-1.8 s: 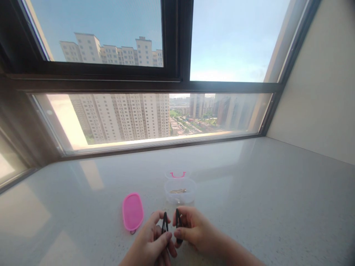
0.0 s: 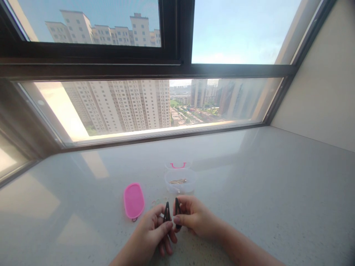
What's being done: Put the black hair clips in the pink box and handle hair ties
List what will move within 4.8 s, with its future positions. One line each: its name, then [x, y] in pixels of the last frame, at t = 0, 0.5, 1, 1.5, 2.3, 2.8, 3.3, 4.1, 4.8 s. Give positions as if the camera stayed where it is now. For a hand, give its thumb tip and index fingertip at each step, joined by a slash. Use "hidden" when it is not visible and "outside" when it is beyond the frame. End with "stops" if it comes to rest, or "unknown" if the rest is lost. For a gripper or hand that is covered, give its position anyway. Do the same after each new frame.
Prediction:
left hand: [176, 220]/[174, 222] [178, 221]/[175, 225] [177, 219]/[174, 222] [177, 220]/[175, 223] [176, 218]/[173, 220] [175, 218]/[172, 214] [175, 219]/[170, 216] [175, 221]/[169, 210] [173, 217]/[169, 211]
right hand: [172, 221]/[175, 217] [172, 227]/[172, 223] [172, 224]/[175, 226] [172, 230]/[176, 219] [173, 224]/[175, 216] [173, 221]/[173, 213] [173, 223]/[175, 214] [173, 222]/[173, 204] [174, 225]/[173, 202]

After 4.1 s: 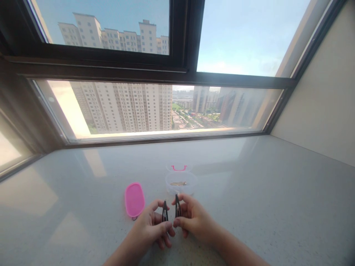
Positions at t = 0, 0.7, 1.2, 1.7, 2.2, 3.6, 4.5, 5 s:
left hand: [175, 221]/[168, 211] [172, 217]/[168, 212] [173, 217]/[168, 212] [174, 219]/[169, 210] [174, 218]/[169, 210] [169, 213]/[166, 206] [171, 216]/[169, 209] [169, 217]/[167, 210]
right hand: [172, 222]/[172, 205] [173, 224]/[172, 203] [172, 225]/[173, 215] [174, 226]/[172, 204] [174, 225]/[173, 198] [173, 226]/[172, 197] [175, 213]/[173, 210] [177, 209]/[175, 208]

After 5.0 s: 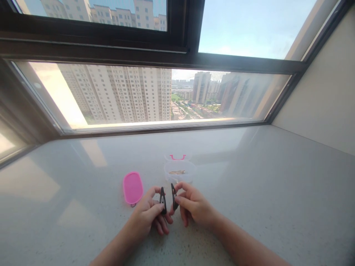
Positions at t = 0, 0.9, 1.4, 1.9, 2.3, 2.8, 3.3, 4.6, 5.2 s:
left hand: [167, 203]/[166, 197] [167, 205]/[166, 197] [167, 206]/[166, 199] [167, 205]/[167, 198] [168, 205]/[167, 198] [167, 206]/[167, 197] [167, 207]/[164, 192] [172, 208]/[165, 192] [174, 209]/[170, 199]
right hand: [174, 196]/[173, 195] [174, 200]/[174, 195] [174, 202]/[174, 197] [174, 203]/[174, 198] [174, 204]/[174, 199] [173, 202]/[173, 197] [172, 203]/[176, 201] [171, 205]/[175, 201] [171, 207]/[174, 208]

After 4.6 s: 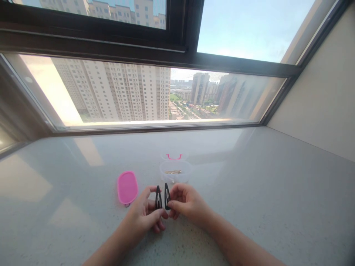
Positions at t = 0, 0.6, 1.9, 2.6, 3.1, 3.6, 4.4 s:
black snap hair clip: [159, 198] [161, 200] [157, 194] [158, 192] [146, 181] [132, 179] [153, 189]
left hand: [167, 209]/[161, 192] [169, 210]/[166, 199] [164, 198]/[161, 200] [163, 199]/[163, 191] [151, 188]/[150, 181] [135, 184]/[138, 171] [157, 194]/[155, 176]
right hand: [166, 206]/[171, 201] [166, 208]/[169, 209] [166, 204]/[167, 194] [166, 204]/[167, 185] [167, 203]/[166, 184] stops

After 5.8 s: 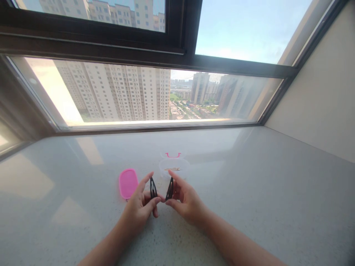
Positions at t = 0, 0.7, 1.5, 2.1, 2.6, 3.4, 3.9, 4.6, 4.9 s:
black snap hair clip: [153, 188] [155, 190] [156, 191] [156, 191] [156, 192] [157, 193] [158, 194] stops
left hand: [162, 195]/[151, 174] [164, 198]/[154, 176] [164, 200]/[156, 176] [165, 200]/[156, 176] [163, 202]/[156, 177] [163, 202]/[159, 177] [163, 203]/[160, 177] [163, 205]/[162, 178] [164, 206]/[160, 178]
right hand: [165, 204]/[169, 172] [165, 203]/[170, 171] [167, 202]/[167, 172] [166, 205]/[166, 177] [166, 205]/[167, 174] [168, 199]/[167, 176] [170, 191]/[169, 176] [168, 199]/[167, 183] [165, 199]/[166, 189]

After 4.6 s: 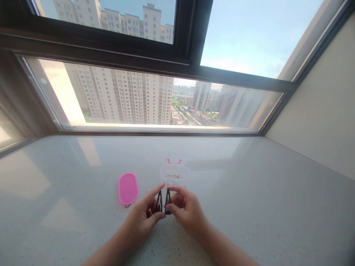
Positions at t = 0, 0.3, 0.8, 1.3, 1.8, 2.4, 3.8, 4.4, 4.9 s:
black snap hair clip: [159, 202] [159, 201] [159, 201] [154, 193] [153, 191] [157, 190] [159, 192] [158, 190] [160, 192]
black snap hair clip: [168, 202] [166, 201] [167, 198] [169, 193] [170, 188] [170, 189] [165, 192] [163, 195] [167, 192]
left hand: [162, 212]/[162, 184] [164, 213]/[160, 184] [164, 212]/[159, 183] [160, 202]/[153, 179] [159, 199]/[150, 177] [161, 199]/[155, 201] [161, 201]/[163, 201] [161, 199]/[161, 207] [161, 202]/[161, 210]
right hand: [167, 207]/[167, 189] [165, 206]/[166, 196] [166, 202]/[168, 197] [168, 196]/[169, 188] [168, 196]/[167, 194] [168, 197]/[169, 197] [167, 200]/[166, 199] [164, 204]/[164, 198] [166, 202]/[167, 200]

